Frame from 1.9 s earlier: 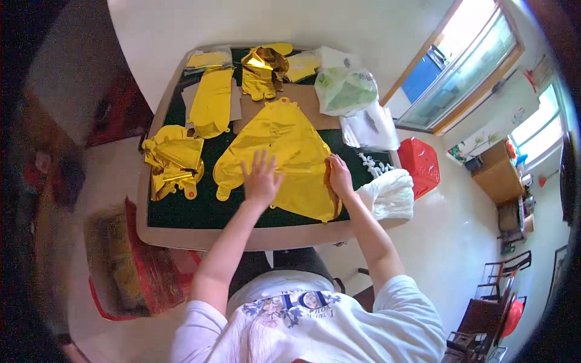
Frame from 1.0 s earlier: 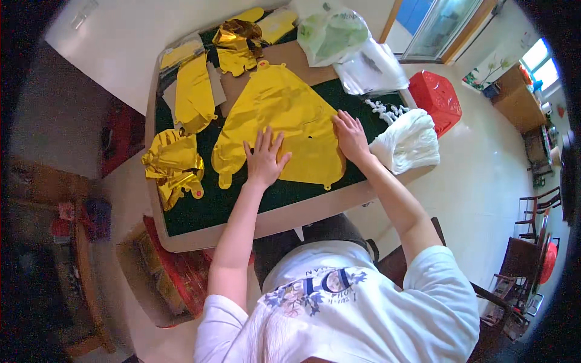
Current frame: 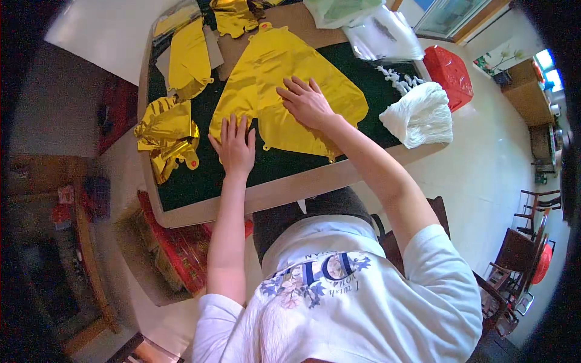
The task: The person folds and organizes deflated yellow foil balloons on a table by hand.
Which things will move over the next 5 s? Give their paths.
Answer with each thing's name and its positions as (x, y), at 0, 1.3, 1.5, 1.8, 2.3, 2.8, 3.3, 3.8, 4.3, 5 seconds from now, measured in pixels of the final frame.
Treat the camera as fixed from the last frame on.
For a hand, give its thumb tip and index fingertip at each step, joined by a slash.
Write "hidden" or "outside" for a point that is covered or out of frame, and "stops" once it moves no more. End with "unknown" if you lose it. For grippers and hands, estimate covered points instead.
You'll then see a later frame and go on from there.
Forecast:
long yellow foil balloon: (189, 58) (189, 58) (189, 58) (189, 58) (189, 58) (189, 58) (185, 55) (189, 43) stops
left hand: (252, 131)/(243, 117) (295, 131)/(287, 108) (294, 130)/(286, 107) (293, 131)/(285, 108) (293, 133)/(285, 110) (290, 128)/(282, 105) (205, 88)/(200, 80) (184, 58)/(183, 56) (184, 68)/(186, 66) (196, 74)/(193, 75)
right hand: (286, 104)/(281, 89) (343, 83)/(344, 69) stops

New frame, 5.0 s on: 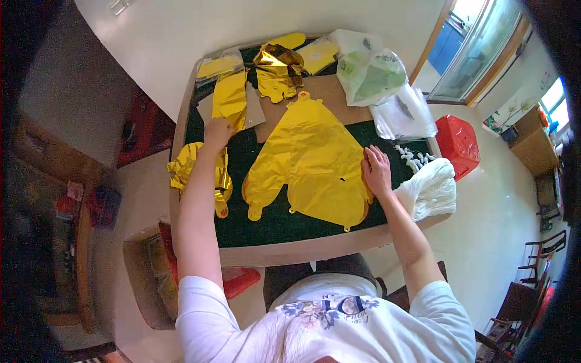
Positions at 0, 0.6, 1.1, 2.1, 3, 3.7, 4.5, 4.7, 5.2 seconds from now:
long yellow foil balloon: (230, 100) (223, 101) (226, 99) (195, 80) (229, 74) (220, 97) (230, 91) (225, 54) (245, 65)
left hand: (230, 129)/(227, 129) (225, 125)/(220, 126) (223, 120)/(217, 118) (230, 118)/(225, 107) (221, 108)/(217, 107) (235, 114)/(224, 105) (227, 120)/(220, 104) (224, 123)/(222, 104) (227, 114)/(225, 107)
right hand: (364, 161)/(367, 148) (340, 140)/(340, 128) (242, 133)/(233, 126) (214, 68)/(214, 66) (232, 52)/(234, 42) (233, 86)/(230, 80) (243, 86)/(244, 79) (222, 35)/(222, 32) (241, 79)/(243, 76)

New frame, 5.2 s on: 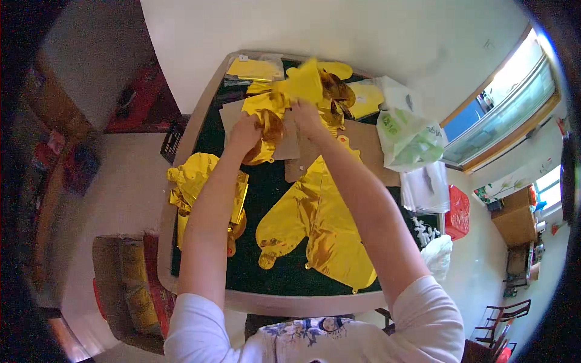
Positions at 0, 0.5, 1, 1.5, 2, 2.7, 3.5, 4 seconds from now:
large gold foil balloon: hidden (256, 128) (258, 88) (323, 46) (403, 84) (445, 216) (417, 257) (329, 266)
left hand: (254, 132)/(254, 122) (253, 115)/(246, 106) (260, 131)/(253, 117) (254, 125)/(249, 108) (322, 73)/(322, 60) (371, 43)/(370, 79) (400, 265)/(390, 245) (198, 281)/(193, 239)
right hand: (287, 100)/(288, 95) (253, 137)/(260, 99) (274, 70)/(273, 65) outside (457, 44)/(439, 28) (545, 150)/(535, 121) (442, 250)/(450, 223) (418, 233)/(413, 218)

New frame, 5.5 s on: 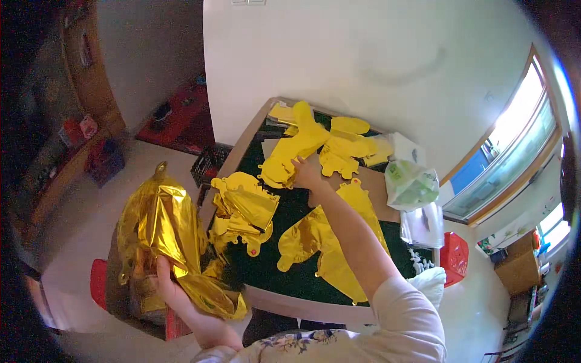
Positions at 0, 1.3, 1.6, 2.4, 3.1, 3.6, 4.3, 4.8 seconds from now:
large gold foil balloon: (172, 243) (382, 271) (375, 272) (325, 278) (334, 265) (340, 242) (335, 236) (335, 236)
left hand: (148, 262)/(152, 248) (280, 303)/(283, 293) (309, 308)/(308, 296) (311, 306)/(308, 277) (317, 259)/(313, 232) (315, 235)/(312, 225) (313, 270)/(315, 264) (314, 267)/(315, 261)
right hand: (292, 174)/(286, 162) (386, 281)/(388, 263) (380, 284)/(380, 270) (353, 304)/(353, 274) (351, 275)/(353, 260) (365, 239)/(367, 223) (361, 239)/(364, 226) (336, 255)/(339, 242)

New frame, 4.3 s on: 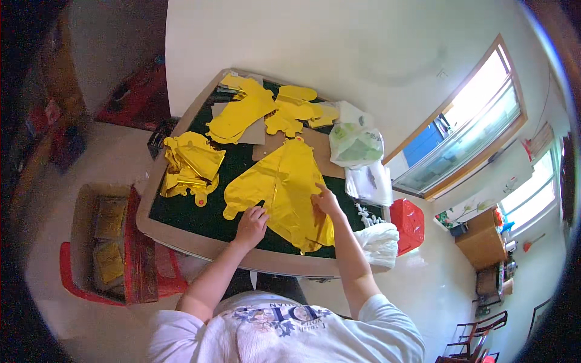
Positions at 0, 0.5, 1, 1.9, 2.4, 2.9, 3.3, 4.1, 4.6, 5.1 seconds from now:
left hand: (265, 222)/(266, 216) (265, 218)/(266, 212) (264, 220)/(265, 213) (263, 205)/(266, 196) (263, 205)/(266, 197) (268, 206)/(271, 197) (271, 211)/(273, 204) (270, 209)/(273, 203) (270, 209)/(272, 203) (276, 214)/(277, 204)
right hand: (312, 196)/(314, 184) (287, 209)/(289, 196) (284, 209)/(286, 196) stops

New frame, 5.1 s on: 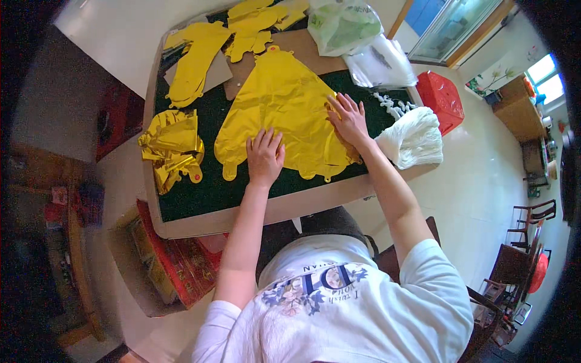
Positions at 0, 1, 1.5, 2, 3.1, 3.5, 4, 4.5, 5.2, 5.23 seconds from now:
left hand: (283, 146)/(279, 134) (266, 142)/(263, 131) (270, 143)/(268, 134) (274, 144)/(274, 137) (277, 145)/(276, 137) (276, 146)/(275, 137) (282, 130)/(282, 120) (290, 119)/(289, 106) (289, 120)/(287, 108) unknown
right hand: (330, 114)/(329, 99) (336, 97)/(338, 95) (334, 98)/(337, 97) (327, 98)/(338, 93) (324, 106)/(323, 101) (310, 108)/(304, 97) (309, 108)/(303, 99) (308, 111)/(303, 101) (318, 101)/(306, 89) (319, 103)/(306, 90)

